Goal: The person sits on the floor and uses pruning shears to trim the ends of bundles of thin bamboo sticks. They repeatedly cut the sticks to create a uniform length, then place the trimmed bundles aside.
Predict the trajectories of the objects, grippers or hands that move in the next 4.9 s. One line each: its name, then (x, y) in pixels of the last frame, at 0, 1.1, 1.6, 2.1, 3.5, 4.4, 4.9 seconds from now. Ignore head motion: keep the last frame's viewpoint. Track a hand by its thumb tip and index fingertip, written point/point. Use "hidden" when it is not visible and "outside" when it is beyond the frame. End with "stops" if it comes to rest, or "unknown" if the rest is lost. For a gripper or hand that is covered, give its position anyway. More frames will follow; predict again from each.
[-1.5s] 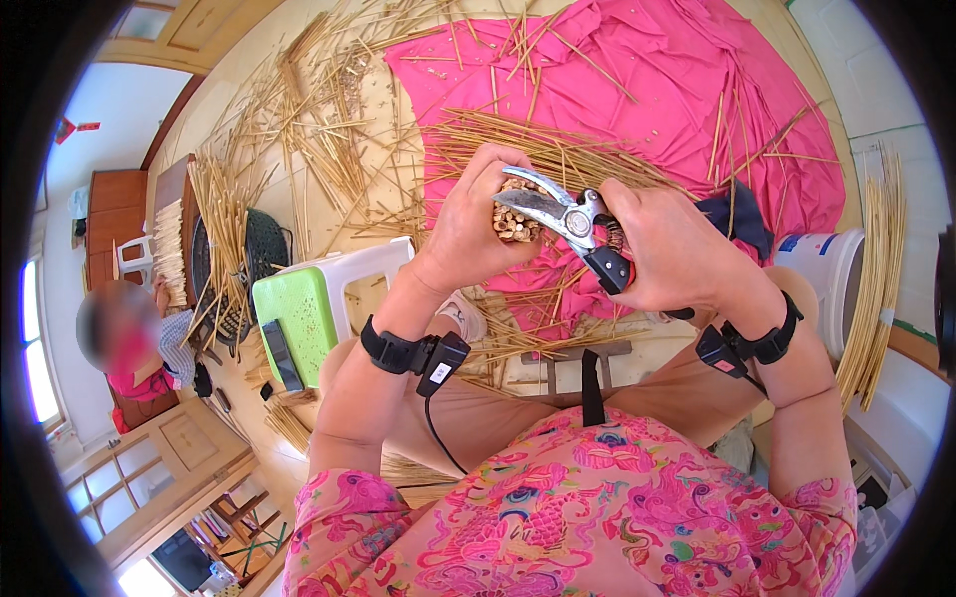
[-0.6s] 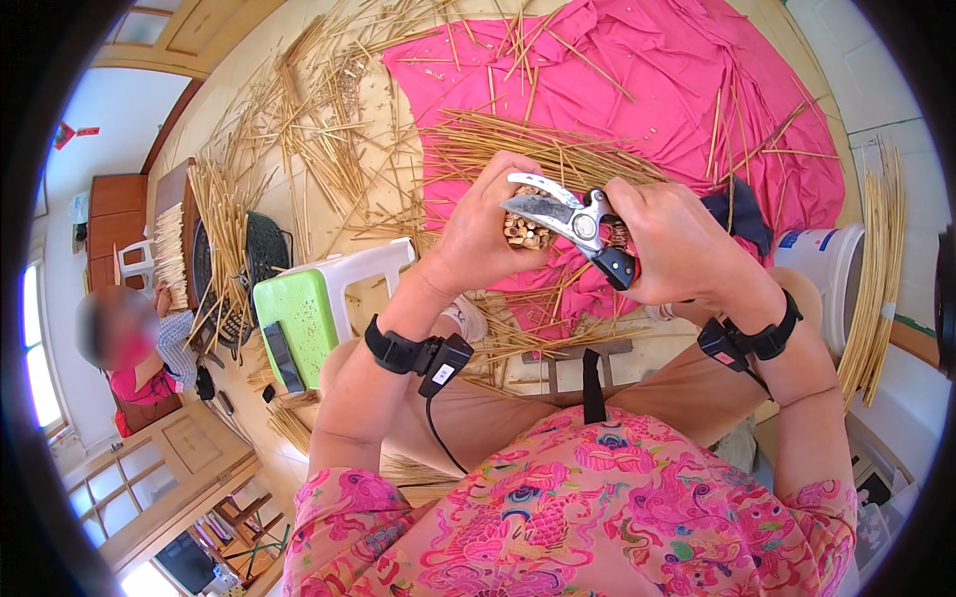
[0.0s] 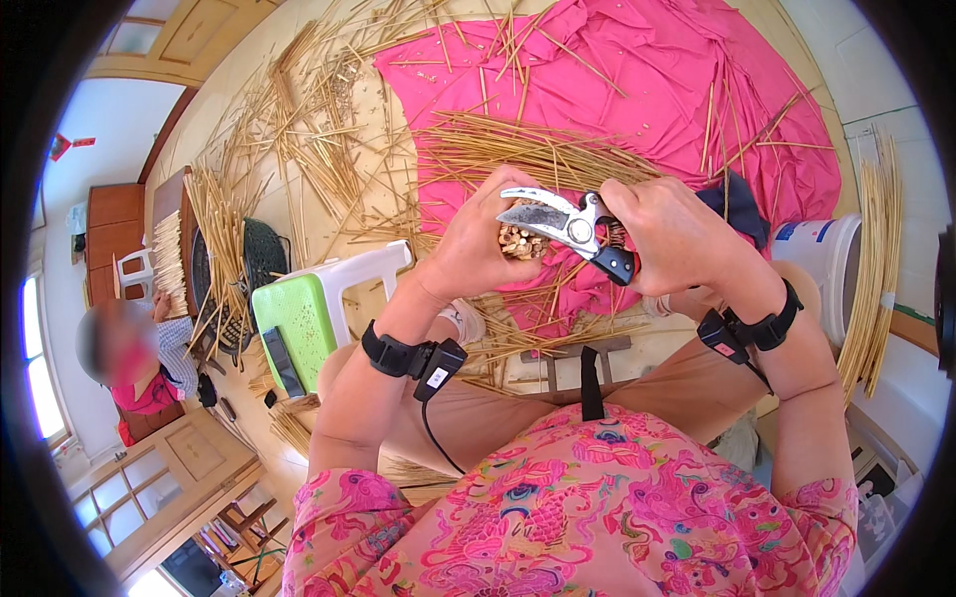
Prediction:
bundle of thin straw sticks: (521, 237) (511, 242) (497, 221) (502, 212) (523, 244) (505, 219) (510, 226)
pruning shears with black and red handles: (590, 233) (600, 236) (588, 225) (570, 224) (585, 239) (586, 217) (574, 226)
left hand: (538, 261)/(545, 206) (523, 255)/(528, 219) (516, 241)/(518, 191) (518, 231)/(508, 173) (537, 269)/(545, 214) (523, 245)/(516, 189) (527, 246)/(525, 199)
right hand: (619, 251)/(620, 212) (627, 252)/(627, 218) (605, 255)/(586, 182) (590, 257)/(584, 192) (615, 261)/(616, 220) (603, 256)/(591, 190) (600, 253)/(604, 208)

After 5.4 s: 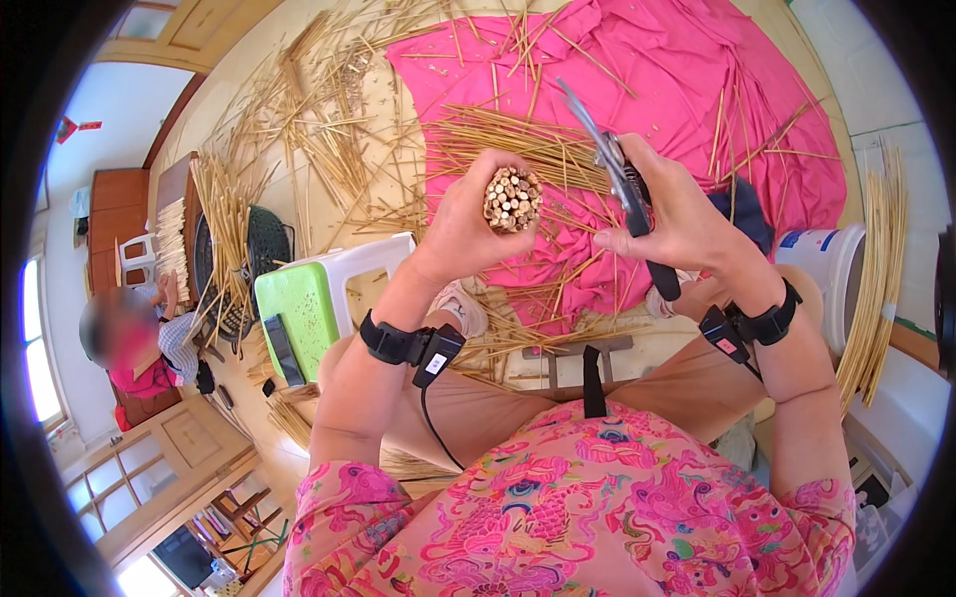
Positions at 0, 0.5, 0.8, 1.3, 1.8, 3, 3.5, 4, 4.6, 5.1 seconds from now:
bundle of thin straw sticks: (512, 200) (492, 199) (495, 199) (504, 208) (497, 205) (490, 205) (489, 212) (490, 226) (524, 221) (506, 225)
pruning shears with black and red handles: (621, 176) (585, 194) (585, 185) (609, 175) (627, 147) (594, 175) (586, 182) (578, 179) (556, 162) (543, 173)
left hand: (527, 221)/(521, 173) (524, 196)/(497, 156) (523, 193)/(496, 155) (524, 190)/(507, 151) (456, 128)/(484, 114) (540, 192)/(523, 152) (535, 185)/(515, 158) (537, 185)/(513, 167) (506, 134)/(505, 122) (492, 141)/(497, 129)
right hand: (593, 248)/(598, 167) (595, 243)/(604, 192) (589, 237)/(607, 195) (583, 230)/(575, 188) (617, 170)/(570, 158) (611, 200)/(602, 133) (609, 213)/(602, 149) (594, 215)/(602, 171) (564, 217)/(590, 138) (588, 202)/(573, 163)

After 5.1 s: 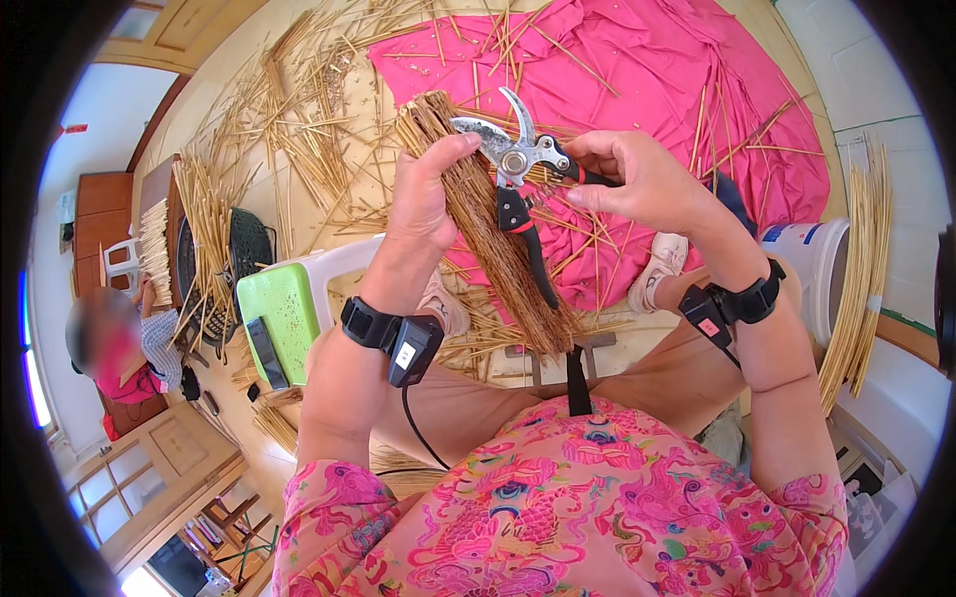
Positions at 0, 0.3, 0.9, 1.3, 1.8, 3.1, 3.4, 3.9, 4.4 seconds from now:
bundle of thin straw sticks: (485, 221) (488, 220) (492, 223) (499, 220) (478, 203) (476, 205) (471, 204) (471, 200) (485, 238)
pruning shears with black and red handles: (523, 169) (524, 168) (529, 168) (528, 163) (564, 134) (534, 164) (520, 157) (553, 149) (557, 176)
left hand: (472, 137)/(476, 125) (473, 137)/(478, 126) (479, 133)/(480, 126) (479, 131)/(479, 118) (465, 117)/(477, 109) (480, 130)/(470, 114) (474, 125)/(458, 109) (474, 117)/(466, 99) (496, 142)/(500, 130)
right hand: (568, 197)/(553, 159) (562, 178)/(554, 164) (558, 170)/(562, 167) (528, 238)/(558, 134) (635, 146)/(516, 174) (550, 151)/(544, 177) (520, 191)/(549, 139) (550, 181)/(523, 159) (576, 208)/(519, 193)

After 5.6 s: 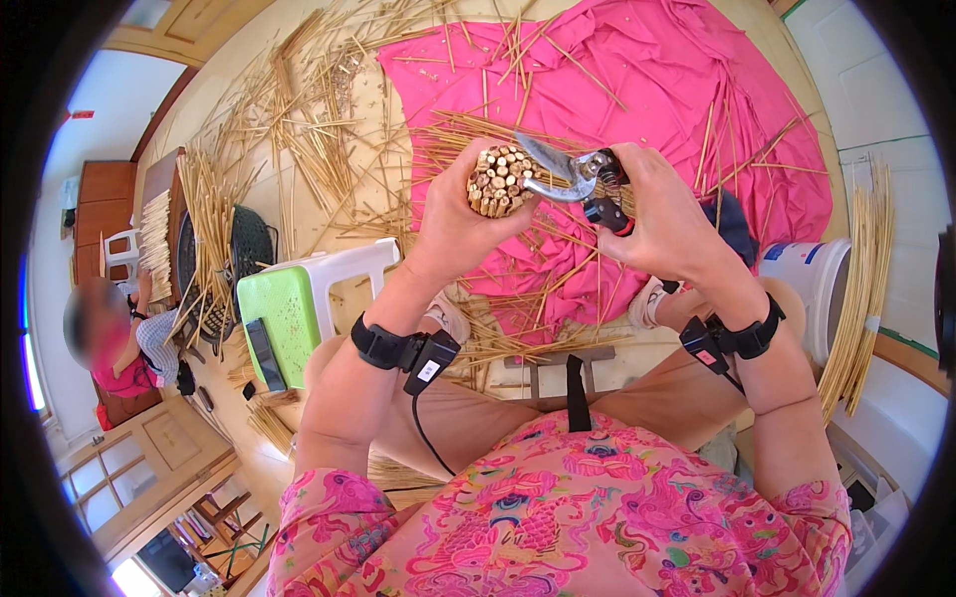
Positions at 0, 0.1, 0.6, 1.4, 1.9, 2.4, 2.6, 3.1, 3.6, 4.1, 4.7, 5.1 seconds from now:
bundle of thin straw sticks: (500, 182) (503, 188) (514, 204) (510, 200) (522, 211) (524, 216) (524, 219) (521, 229) (519, 237) (521, 242) (493, 218) (515, 242)
pruning shears with black and red handles: (592, 181) (590, 184) (588, 195) (586, 186) (590, 190) (594, 201) (594, 203) (591, 208) (581, 206) (584, 209) (601, 174) (585, 208)
left hand: (535, 205)/(517, 165) (538, 213)/(523, 168) (541, 234)/(536, 180) (545, 230)/(537, 185) (549, 237)/(541, 187) (544, 244)/(542, 187) (543, 245)/(541, 187) (537, 256)/(538, 211) (533, 266)/(539, 218) (530, 276)/(534, 226) (508, 246)/(511, 206) (524, 264)/(536, 216)
right hand: (599, 226)/(609, 161) (600, 230)/(610, 163) (606, 241)/(609, 174) (590, 238)/(606, 173) (603, 239)/(621, 176) (612, 249)/(625, 196) (617, 248)/(627, 205) (610, 243)/(623, 208) (592, 245)/(608, 198) (599, 240)/(608, 201) (602, 211)/(608, 154) (608, 233)/(604, 154)

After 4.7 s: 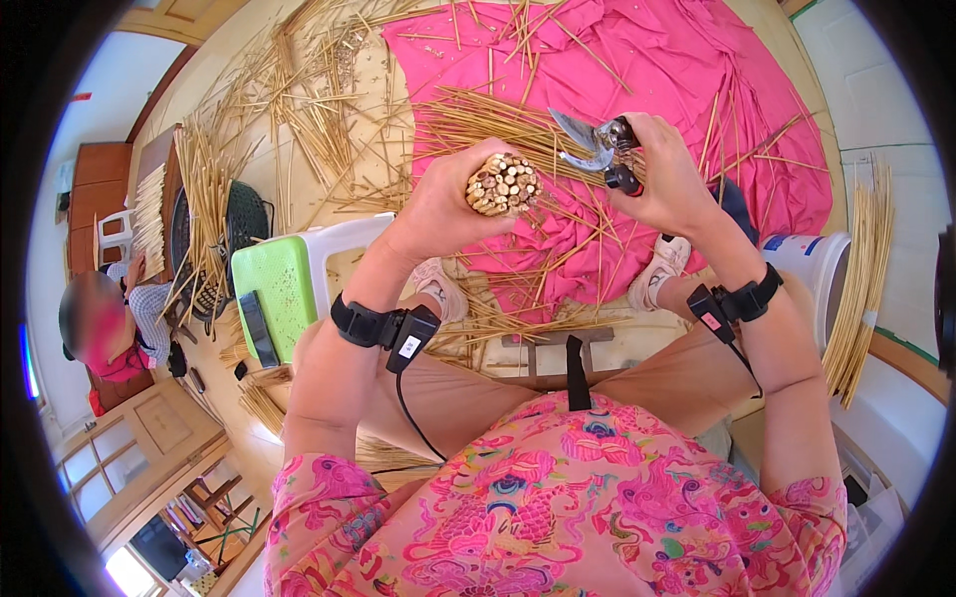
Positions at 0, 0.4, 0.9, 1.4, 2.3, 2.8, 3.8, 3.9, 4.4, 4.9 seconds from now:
bundle of thin straw sticks: (502, 185) (524, 209) (541, 234) (540, 199) (504, 181) (506, 176) (501, 184) (502, 190) (500, 167) (506, 189)
pruning shears with black and red handles: (611, 148) (595, 178) (597, 185) (600, 160) (589, 163) (592, 153) (582, 158) (583, 160) (606, 135) (616, 136)
left hand: (515, 214)/(521, 173) (532, 232)/(547, 183) (536, 275)/(564, 213) (557, 237)/(558, 165) (521, 213)/(511, 174) (523, 210)/(511, 154) (532, 206)/(520, 168) (535, 213)/(528, 173) (540, 184)/(506, 116) (543, 161)/(515, 123)
right hand: (610, 185)/(619, 128) (617, 206)/(617, 125) (620, 211)/(610, 136) (614, 194)/(618, 127) (606, 189)/(627, 150) (597, 188)/(608, 125) (597, 186)/(618, 149) (598, 187)/(619, 149) (601, 171)/(622, 133) (599, 179)/(616, 124)

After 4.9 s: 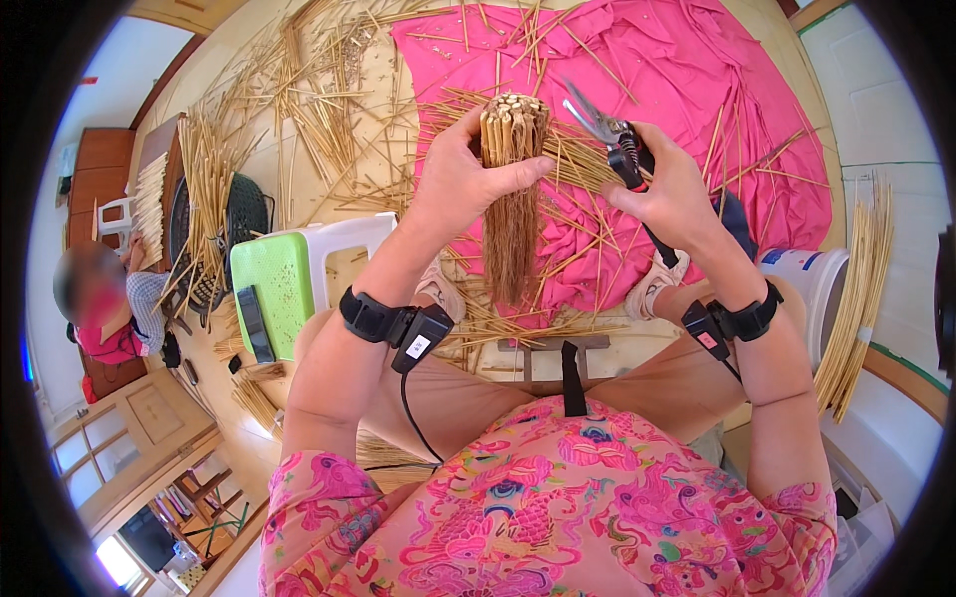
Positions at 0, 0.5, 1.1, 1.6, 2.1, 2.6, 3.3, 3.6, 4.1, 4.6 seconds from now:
bundle of thin straw sticks: (512, 194) (502, 175) (506, 192) (502, 186) (514, 168) (520, 154) (490, 176) (486, 183) (485, 182) (521, 151)
pruning shears with black and red handles: (623, 146) (602, 150) (595, 154) (619, 138) (597, 152) (636, 122) (606, 153) (605, 149) (602, 150) (630, 121)
left hand: (551, 168)/(524, 129) (541, 176)/(524, 135) (546, 189)/(530, 145) (542, 188)/(527, 146) (543, 187)/(526, 143) (551, 179)/(521, 121) (536, 188)/(525, 135) (542, 190)/(528, 138) (540, 189)/(522, 141) (547, 182)/(524, 118)
right hand: (605, 188)/(623, 134) (605, 182)/(632, 123) (607, 189)/(638, 149) (611, 176)/(637, 138) (603, 181)/(629, 126) (619, 158)/(647, 106) (618, 182)/(638, 108) (612, 181)/(640, 117) (614, 180)/(642, 147) (619, 160)/(645, 109)

